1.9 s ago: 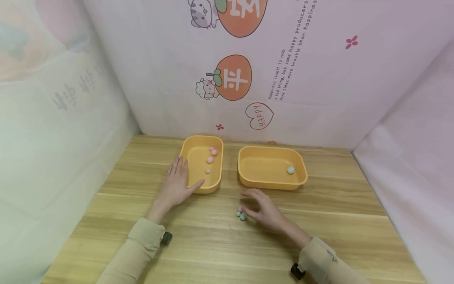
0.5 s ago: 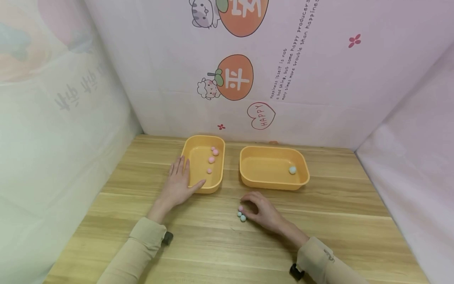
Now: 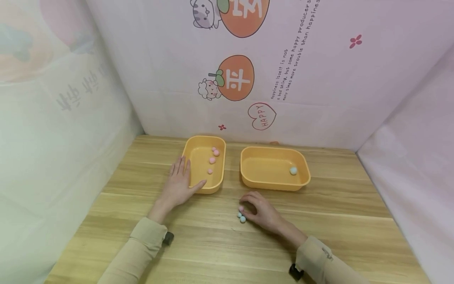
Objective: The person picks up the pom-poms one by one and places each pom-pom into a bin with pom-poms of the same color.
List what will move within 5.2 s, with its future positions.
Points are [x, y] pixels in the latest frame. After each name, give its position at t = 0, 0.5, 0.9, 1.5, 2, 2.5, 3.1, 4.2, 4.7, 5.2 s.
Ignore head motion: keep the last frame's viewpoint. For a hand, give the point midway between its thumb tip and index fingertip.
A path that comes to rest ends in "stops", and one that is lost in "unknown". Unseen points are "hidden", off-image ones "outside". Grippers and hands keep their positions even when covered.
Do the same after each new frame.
small pink pom-pom: [241, 208] [241, 207] [242, 206] [245, 204] [309, 194] stops
right hand: [244, 207] [243, 207] [245, 207] [247, 206] [251, 203] [263, 202] [278, 201] [317, 188] stops

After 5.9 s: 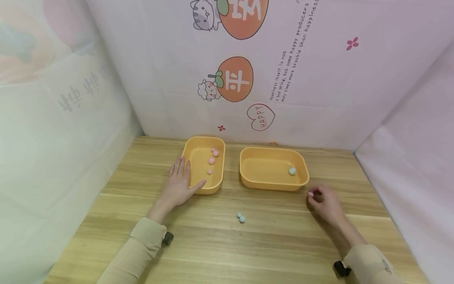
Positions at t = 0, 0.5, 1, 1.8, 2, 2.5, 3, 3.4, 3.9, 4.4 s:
small pink pom-pom: [311, 194] [291, 198] [268, 197] [241, 183] [236, 179] [226, 170] [217, 161] [216, 165] [216, 169] [216, 169]
right hand: [314, 194] [294, 198] [272, 198] [243, 184] [239, 180] [229, 171] [220, 162] [219, 161] [241, 164] [269, 169]

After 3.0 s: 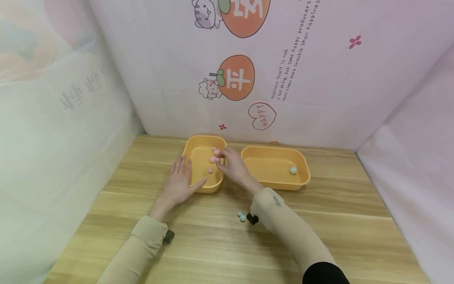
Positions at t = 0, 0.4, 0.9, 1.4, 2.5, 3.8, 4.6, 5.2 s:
right hand: [221, 161] [220, 160] [242, 163] [271, 168] [302, 167] stops

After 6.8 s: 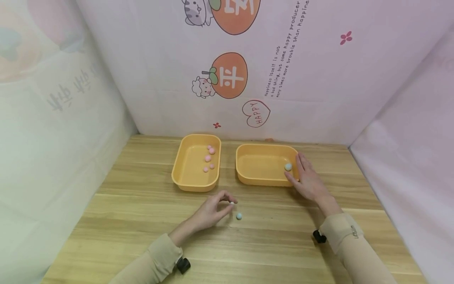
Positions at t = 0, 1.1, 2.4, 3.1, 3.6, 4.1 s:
small light blue pom-pom: [232, 204] [243, 189] [255, 168] hidden hidden hidden
left hand: [238, 204] [248, 190] [260, 168] [264, 164] [261, 171] [257, 186]

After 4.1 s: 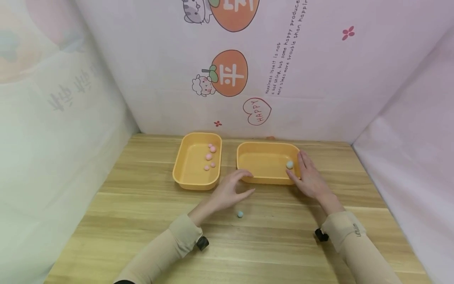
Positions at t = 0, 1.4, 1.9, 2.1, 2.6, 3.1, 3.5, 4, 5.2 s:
medium light blue pom-pom: [240, 214] [240, 214] [240, 214] [240, 214] [240, 214] [241, 211] [243, 210] [245, 202] [258, 171]
left hand: [258, 184] [249, 212] [249, 214] [248, 215] [247, 215] [247, 213] [250, 212] [252, 203] [264, 172]

